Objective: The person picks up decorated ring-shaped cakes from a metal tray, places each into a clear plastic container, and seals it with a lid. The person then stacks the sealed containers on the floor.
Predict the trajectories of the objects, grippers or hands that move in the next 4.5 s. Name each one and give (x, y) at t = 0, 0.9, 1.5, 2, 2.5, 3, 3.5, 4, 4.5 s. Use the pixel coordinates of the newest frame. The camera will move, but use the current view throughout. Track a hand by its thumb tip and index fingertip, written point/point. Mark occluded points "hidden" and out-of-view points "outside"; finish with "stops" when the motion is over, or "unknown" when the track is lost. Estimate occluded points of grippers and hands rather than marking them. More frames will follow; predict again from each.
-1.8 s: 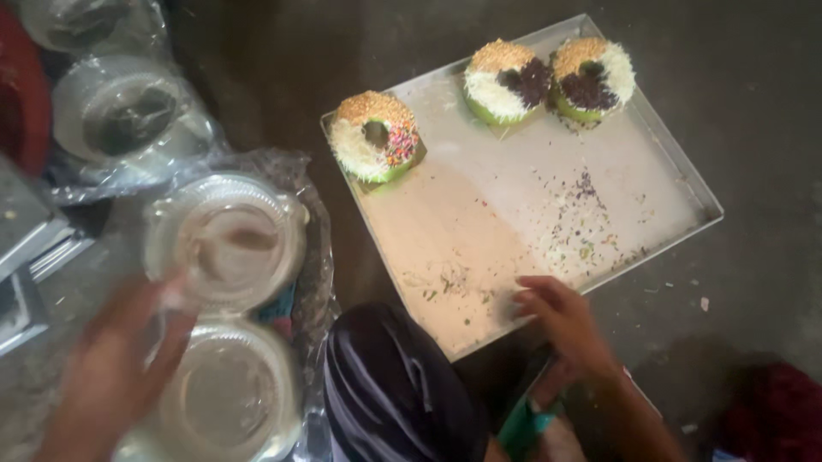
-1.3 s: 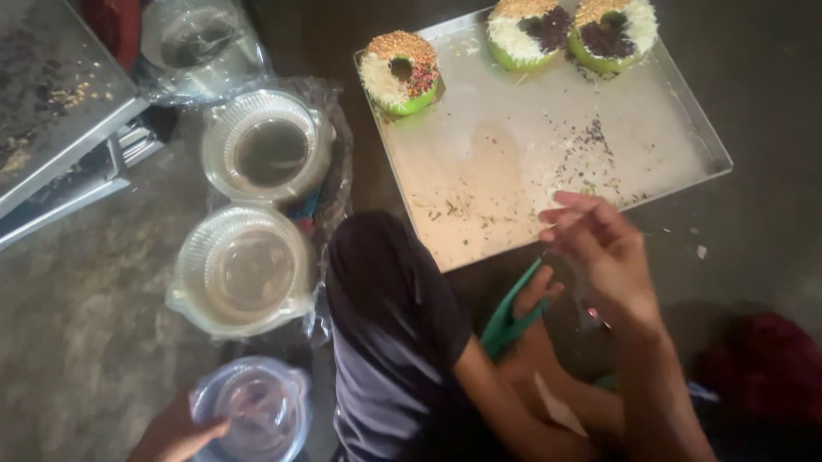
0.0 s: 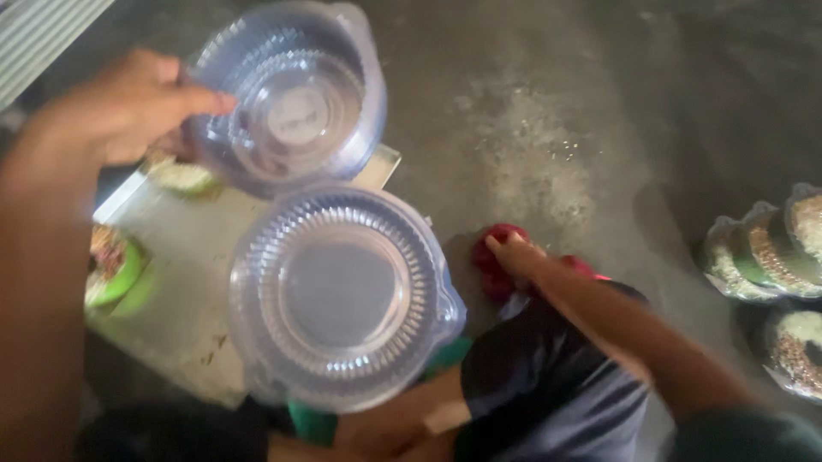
green ring cake with rainbow sprinkles: (109, 267) (109, 267) (109, 267) (109, 267) (109, 267) (109, 267) (109, 267) (90, 261) (212, 247)
stack of open clear clamshell containers: (321, 199) (191, 334) (439, 236) (512, 200) (565, 178) (534, 197) stops
red cloth: (507, 261) (476, 191) (468, 287) stops
left hand: (224, 101)/(216, 100) (130, 277)/(128, 285) (380, 160)/(377, 160) (463, 124)/(453, 120) (491, 206)/(485, 211) (480, 255)/(486, 265) outside/(11, 285) (22, 242)/(29, 252) (149, 249)/(171, 261)
right hand: (505, 280)/(490, 250) (489, 212)/(484, 180) (519, 183)/(468, 193) (541, 253)/(525, 218) (567, 139)/(554, 126) (475, 233)/(494, 221) (322, 190)/(310, 200) (154, 243)/(165, 243) (280, 224)/(279, 219)

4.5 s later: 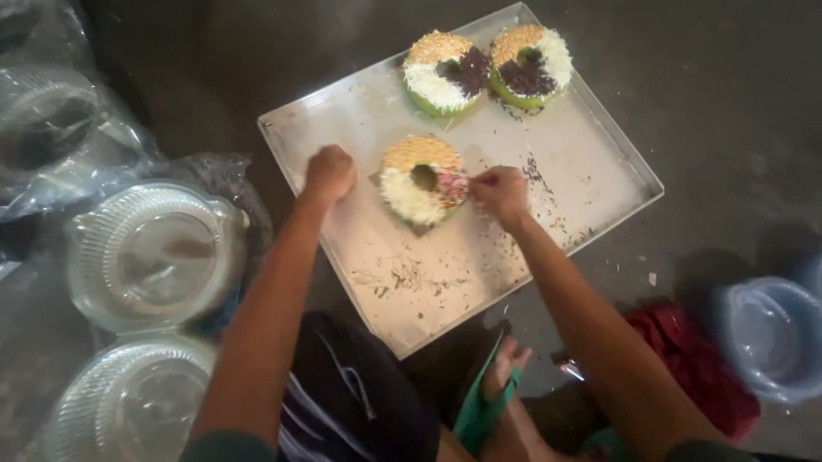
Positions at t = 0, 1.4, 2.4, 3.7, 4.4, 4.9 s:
green ring cake with rainbow sprinkles: (424, 180) (442, 185) (440, 194) (729, 264) (748, 316) (739, 322)
left hand: (352, 143)/(360, 163) (385, 161)/(394, 168) (378, 182)/(404, 177) (655, 220)/(665, 220) (722, 251)/(688, 259) (726, 256)/(690, 296)
right hand: (476, 183)/(476, 176) (486, 171)/(465, 164) (485, 170)/(452, 158) outside/(773, 262) outside/(789, 313) outside/(786, 322)

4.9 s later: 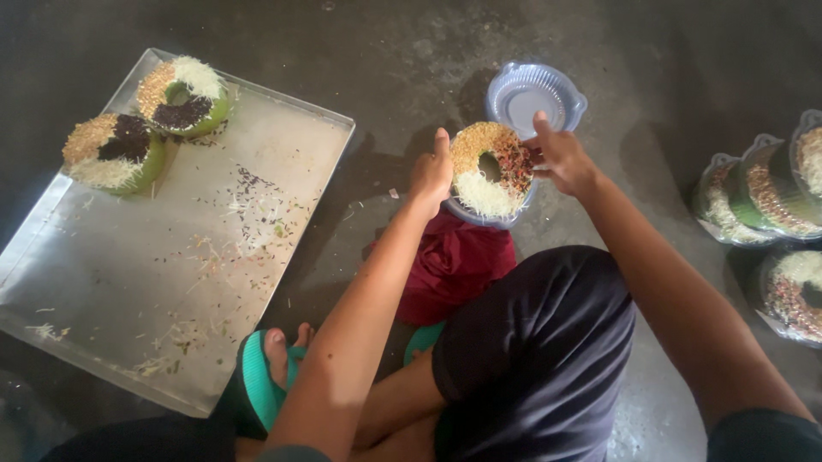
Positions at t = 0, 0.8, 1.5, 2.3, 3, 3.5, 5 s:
green ring cake with rainbow sprinkles: (489, 169) (487, 173) (467, 194) (451, 186) stops
stack of open clear clamshell containers: (519, 136) (519, 136) (465, 150) (444, 144) stops
left hand: (441, 130)/(452, 174) (426, 147)/(423, 160) (407, 212)/(410, 211) (336, 315)/(328, 294) (335, 313)/(323, 291) (340, 320)/(326, 293) (447, 250)/(418, 184)
right hand: (542, 111)/(526, 144) (554, 134)/(548, 155) (514, 178)/(500, 174) (489, 146)/(490, 145) (494, 155)/(495, 149) (489, 199)/(487, 196) (486, 221)/(499, 214)

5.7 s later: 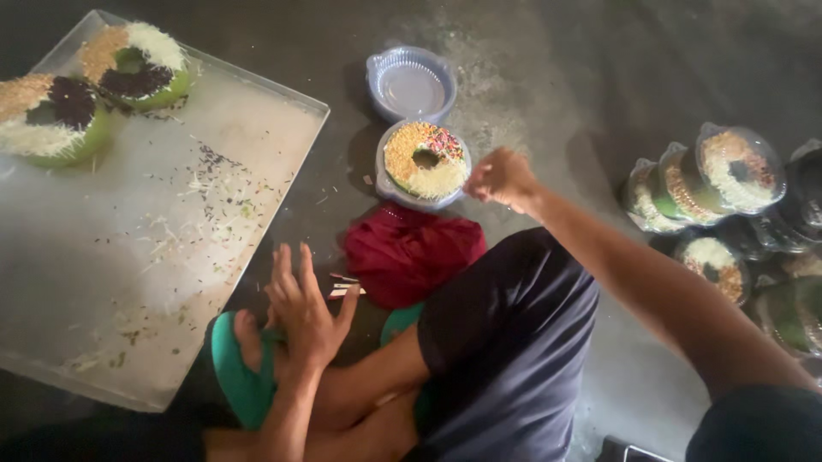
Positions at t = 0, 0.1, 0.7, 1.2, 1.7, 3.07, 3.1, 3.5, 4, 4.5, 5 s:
left hand: (357, 285)/(303, 246) (358, 282)/(304, 244) (348, 282)/(298, 245) stops
right hand: (468, 188)/(470, 187) (465, 178)/(465, 178) (476, 176)/(472, 163) (467, 170)/(466, 164) (480, 166)/(475, 164) (483, 176)/(491, 183) (482, 175)/(487, 182) (463, 169)/(460, 169) (464, 194)/(470, 185) (469, 184)/(470, 181) (462, 172)/(458, 171)

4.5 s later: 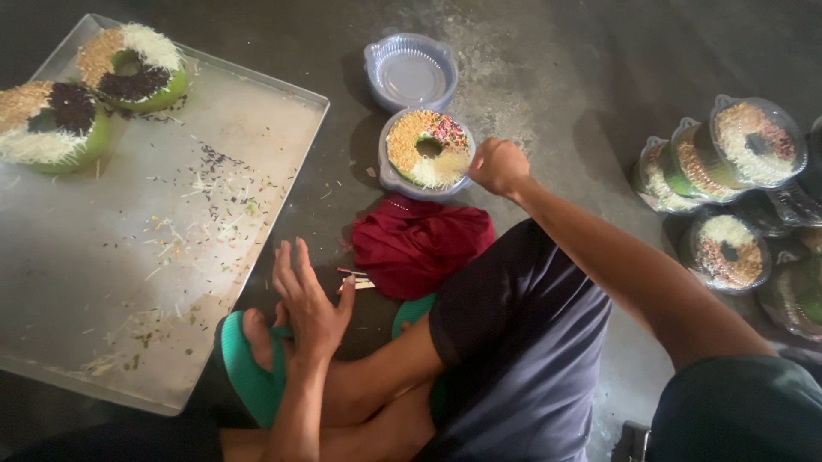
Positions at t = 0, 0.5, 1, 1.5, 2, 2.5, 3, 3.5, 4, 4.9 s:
green ring cake with rainbow sprinkles: (429, 148) (429, 148) (429, 148) (429, 148) (429, 148) (429, 148) (429, 148) (429, 148) (408, 150) (410, 139)
single clear clamshell container: hidden hidden hidden (424, 154) (409, 173) (408, 169) (407, 167) (407, 166) (408, 161) (405, 148)
left hand: (348, 278)/(297, 241) (351, 276)/(300, 239) (351, 265)/(302, 231) (371, 194)/(366, 189) (355, 197)/(363, 195) (356, 195)/(361, 192) (353, 191)/(359, 190) (352, 190)/(358, 190) (352, 190)/(354, 184) (357, 175)/(363, 183)
right hand: (475, 171)/(476, 168) (467, 159)/(463, 158) (484, 120)/(477, 113) (424, 46)/(430, 16) (422, 60)/(415, 50) (420, 39)/(417, 32) (417, 78)/(403, 91) (426, 73)/(412, 86) (432, 67)/(419, 78) (428, 56)/(410, 66)

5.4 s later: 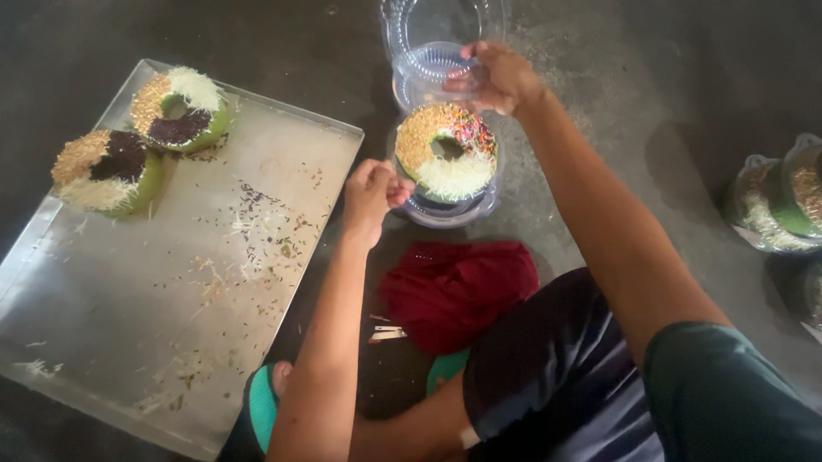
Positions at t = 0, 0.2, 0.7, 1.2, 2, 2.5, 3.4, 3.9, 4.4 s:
green ring cake with rainbow sprinkles: (447, 150) (445, 128) (439, 117) (438, 121) (429, 138) (316, 276) outside outside outside
single clear clamshell container: (446, 139) (445, 120) (441, 114) (439, 126) (431, 140) (357, 211) (277, 304) (279, 317) (294, 317)
small metal and red stapler: (388, 330) (388, 330) (388, 330) (388, 330) (388, 330) (388, 330) (392, 302) (399, 318) (404, 321)
left hand: (388, 165)/(393, 173) (386, 148)/(392, 156) (389, 141)/(392, 144) (379, 132)/(393, 144) (380, 156)/(377, 157) (309, 261)/(306, 260) (225, 358)/(236, 322) (224, 376)/(236, 327) (246, 376)/(247, 327)
right hand: (476, 30)/(454, 47) (470, 12)/(452, 26) (481, 78)/(468, 39) (492, 158)/(459, 130) (475, 163)/(472, 165) (419, 228)/(421, 227) (393, 309)/(384, 286) (380, 299)/(368, 305) (373, 306)/(374, 314)

